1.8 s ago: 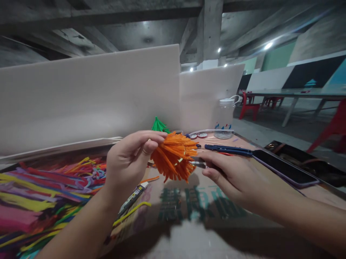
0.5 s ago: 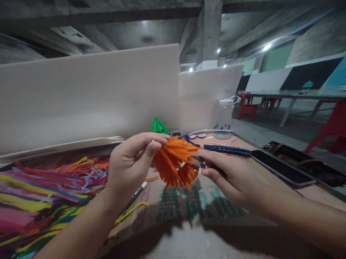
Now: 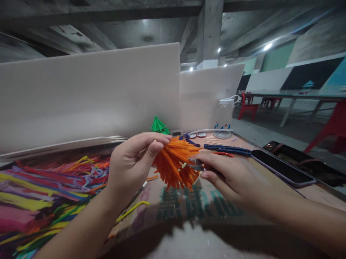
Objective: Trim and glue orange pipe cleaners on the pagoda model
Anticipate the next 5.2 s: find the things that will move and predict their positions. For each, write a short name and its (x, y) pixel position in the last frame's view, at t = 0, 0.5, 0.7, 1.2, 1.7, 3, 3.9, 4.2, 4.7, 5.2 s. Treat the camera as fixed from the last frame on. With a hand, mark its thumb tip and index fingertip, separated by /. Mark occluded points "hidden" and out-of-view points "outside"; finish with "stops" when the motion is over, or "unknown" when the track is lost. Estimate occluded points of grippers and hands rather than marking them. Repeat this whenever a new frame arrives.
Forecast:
orange pipe cleaner pagoda model: (177, 163) (178, 163) (178, 163) (172, 174) (170, 172) (177, 184) (178, 186) (178, 187) (173, 166) (173, 160)
small metal thread snips: (198, 165) (197, 166) (198, 166) (195, 161) (193, 164) (194, 157) (194, 157) (195, 157) (198, 155) (197, 159)
left hand: (161, 143)/(168, 144) (161, 144)/(168, 145) (162, 144)/(168, 145) (166, 140)/(167, 146) (166, 141)/(165, 147) (165, 137)/(163, 144) (166, 138)/(164, 146) (167, 138)/(165, 146) (162, 135)/(163, 139) (157, 136)/(161, 138)
right hand: (202, 169)/(192, 165) (202, 171)/(191, 168) (202, 171)/(192, 169) (198, 168)/(189, 157) (196, 168)/(190, 160) (203, 164)/(198, 154) (205, 164)/(197, 154) (206, 163)/(197, 153) (203, 160)/(195, 153) (200, 165)/(189, 155)

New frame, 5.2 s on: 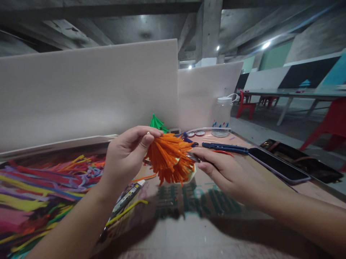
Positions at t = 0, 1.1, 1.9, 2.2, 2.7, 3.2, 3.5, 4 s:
orange pipe cleaner pagoda model: (171, 158) (172, 164) (176, 181) (176, 182) (175, 180) (176, 185) (176, 185) (168, 166)
right hand: (198, 163)/(186, 154) (202, 165)/(192, 151) (205, 159)/(196, 146) (205, 159)/(196, 148) (205, 160)/(194, 146) (207, 159)/(194, 148) (206, 160)/(194, 150) (199, 157)/(190, 150)

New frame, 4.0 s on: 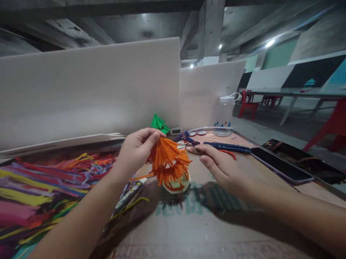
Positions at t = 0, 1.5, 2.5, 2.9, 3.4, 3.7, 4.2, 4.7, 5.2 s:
orange pipe cleaner pagoda model: (170, 163) (178, 167) (172, 159) stops
small metal thread snips: (195, 151) (200, 162) (191, 168) stops
left hand: (162, 133)/(164, 137) (179, 151)/(183, 151) (165, 139)/(168, 140) stops
right hand: (201, 155)/(192, 148) (188, 170)/(199, 180) (193, 167)/(197, 185) (192, 165)/(202, 184) (192, 165)/(197, 183) (192, 165)/(192, 183) (192, 166)/(191, 181) (193, 163)/(191, 177) (193, 165)/(202, 183)

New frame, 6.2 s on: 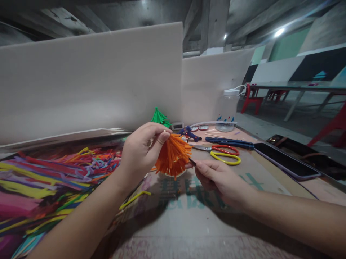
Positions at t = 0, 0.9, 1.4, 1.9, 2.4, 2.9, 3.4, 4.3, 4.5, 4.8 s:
orange pipe cleaner pagoda model: (173, 155) (169, 163) (168, 163) (168, 163) (168, 162) (178, 168) (167, 158) (170, 159) stops
small metal thread snips: (194, 163) (192, 164) (191, 164) (190, 167) (201, 159) (205, 165) (195, 153) (191, 161) stops
left hand: (168, 133)/(171, 135) (167, 132)/(168, 137) (167, 132)/(169, 137) (167, 132)/(169, 137) (165, 131)/(166, 135) (177, 142)/(179, 146) (163, 129)/(164, 133) (169, 134)/(171, 138) stops
right hand: (195, 160)/(195, 176) (193, 162)/(194, 175) (192, 163)/(190, 173) (191, 167)/(186, 175) (191, 165)/(196, 167) (189, 173)/(191, 172) (196, 153)/(190, 159) (193, 163)/(189, 168) stops

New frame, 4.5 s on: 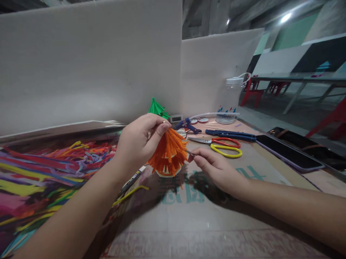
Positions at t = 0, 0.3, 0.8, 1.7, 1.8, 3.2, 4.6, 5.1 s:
orange pipe cleaner pagoda model: (168, 152) (168, 152) (168, 151) (169, 153) (169, 153) (169, 152) (159, 161) (160, 164)
small metal thread snips: (191, 153) (191, 154) (192, 153) (191, 154) (191, 154) (192, 153) (191, 155) (188, 163)
right hand: (191, 156)/(188, 161) (191, 156)/(188, 162) (193, 154)/(188, 160) (191, 157)/(186, 160) (191, 156)/(186, 158) (193, 154)/(187, 162) (192, 156)/(186, 164) (188, 165)/(184, 172)

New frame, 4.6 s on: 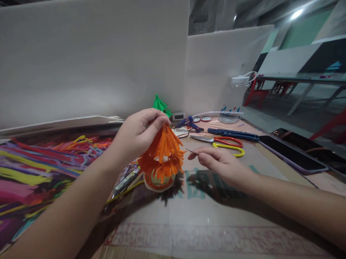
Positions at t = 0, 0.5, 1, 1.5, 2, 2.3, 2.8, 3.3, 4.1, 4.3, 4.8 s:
orange pipe cleaner pagoda model: (162, 157) (163, 160) (163, 160) (163, 160) (163, 160) (163, 160) (163, 161) (163, 160) (173, 149) (173, 153) (175, 152)
small metal thread snips: (193, 153) (190, 160) (190, 160) (191, 161) (191, 161) (191, 161) (191, 161) (191, 161) (197, 157) (196, 155) (197, 151)
right hand: (194, 153)/(188, 160) (191, 162)/(186, 169) (191, 162)/(185, 168) (190, 165)/(184, 168) (191, 166)/(185, 169) (191, 165)/(186, 169) (190, 164)/(185, 168) (190, 164)/(185, 168) (197, 161)/(190, 156) (196, 160)/(190, 155) (197, 155)/(192, 151)

